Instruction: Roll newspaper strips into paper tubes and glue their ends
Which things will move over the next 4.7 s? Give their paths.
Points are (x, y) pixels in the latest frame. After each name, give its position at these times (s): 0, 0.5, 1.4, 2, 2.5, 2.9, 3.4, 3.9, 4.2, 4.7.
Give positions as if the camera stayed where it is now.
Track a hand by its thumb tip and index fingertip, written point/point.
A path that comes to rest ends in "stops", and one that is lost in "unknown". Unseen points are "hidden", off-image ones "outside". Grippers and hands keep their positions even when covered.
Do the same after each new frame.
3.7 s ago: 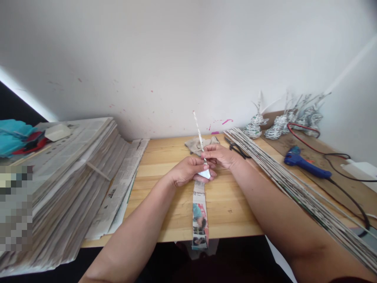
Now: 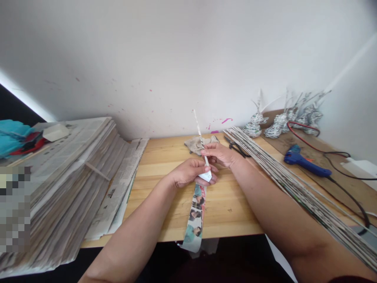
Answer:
partly rolled newspaper strip: (207, 165) (207, 165) (207, 163) (200, 172) (190, 193) (184, 198) (190, 203) (191, 201) (189, 203) (193, 208)
left hand: (212, 168)/(216, 170) (212, 170)/(217, 172) (211, 166)/(216, 168) (208, 175)/(210, 178) (197, 198)/(205, 197) (194, 209)/(196, 204) (198, 215)/(203, 209) (200, 214)/(203, 208) (196, 213)/(201, 210) (198, 221)/(207, 216)
right hand: (201, 152)/(205, 156) (203, 155)/(204, 159) (203, 156)/(205, 158) (194, 167)/(199, 166) (190, 190)/(186, 193) (180, 198)/(184, 195) (189, 200)/(183, 201) (186, 204)/(191, 202) (185, 200)/(185, 202) (189, 206)/(188, 208)

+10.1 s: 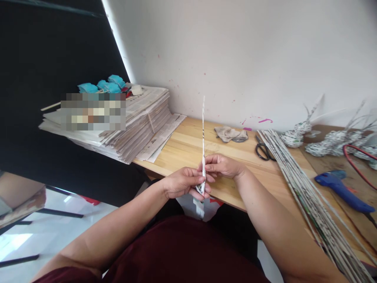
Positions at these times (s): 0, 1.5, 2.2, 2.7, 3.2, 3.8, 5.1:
partly rolled newspaper strip: (204, 167) (206, 164) (203, 163) (204, 160) (206, 155) (231, 136) (230, 140)
left hand: (206, 178)/(214, 180) (209, 180)/(216, 184) (207, 178)/(211, 177) (205, 177)/(200, 157) (206, 170)/(200, 150) (177, 127)/(181, 120) (220, 139)/(218, 139)
right hand: (205, 168)/(199, 171) (207, 169)/(205, 172) (201, 164)/(206, 165) (203, 163)/(204, 162) (201, 164)/(203, 164) (223, 136)/(226, 139) (221, 138)/(222, 138)

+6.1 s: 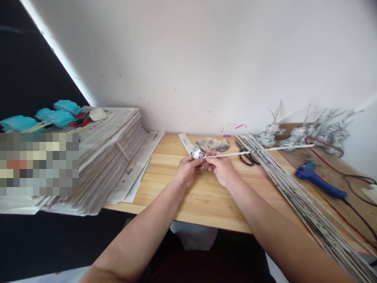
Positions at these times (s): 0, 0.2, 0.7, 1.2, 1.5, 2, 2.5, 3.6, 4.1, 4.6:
partly rolled newspaper strip: (213, 156) (212, 158) (212, 158) (212, 158) (212, 158) (212, 160) (209, 159) (207, 159) (205, 160) (210, 161)
left hand: (206, 160)/(203, 157) (205, 160)/(203, 158) (203, 161)/(203, 160) (209, 161)/(206, 157) (208, 160)/(206, 157) (206, 158)/(203, 157) (202, 155)/(198, 156) (199, 154)/(194, 155) (197, 154)/(193, 154) (203, 155)/(198, 155)
right hand: (205, 158)/(207, 155) (205, 159)/(207, 157) (206, 160)/(208, 158) (209, 159)/(211, 156) (208, 160)/(210, 157) (207, 161)/(208, 157) (202, 160)/(204, 157) (200, 158)/(201, 162) (196, 167)/(191, 160) (204, 162)/(205, 160)

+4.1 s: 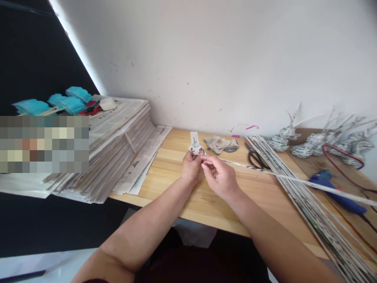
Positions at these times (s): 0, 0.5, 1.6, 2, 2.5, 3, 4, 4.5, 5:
left hand: (206, 153)/(201, 152) (213, 155)/(207, 153) (214, 156)/(208, 155) (210, 154)/(205, 154) (208, 153)/(206, 153) (210, 152)/(206, 155) (207, 150)/(203, 152) (211, 143)/(207, 144) (208, 145)/(206, 145)
right hand: (205, 166)/(200, 158) (212, 161)/(213, 159) (215, 162)/(214, 164) (214, 161)/(210, 160) (214, 159)/(212, 159) (215, 161)/(214, 161) (213, 160)/(212, 161) (215, 152)/(215, 158) (212, 155)/(211, 155)

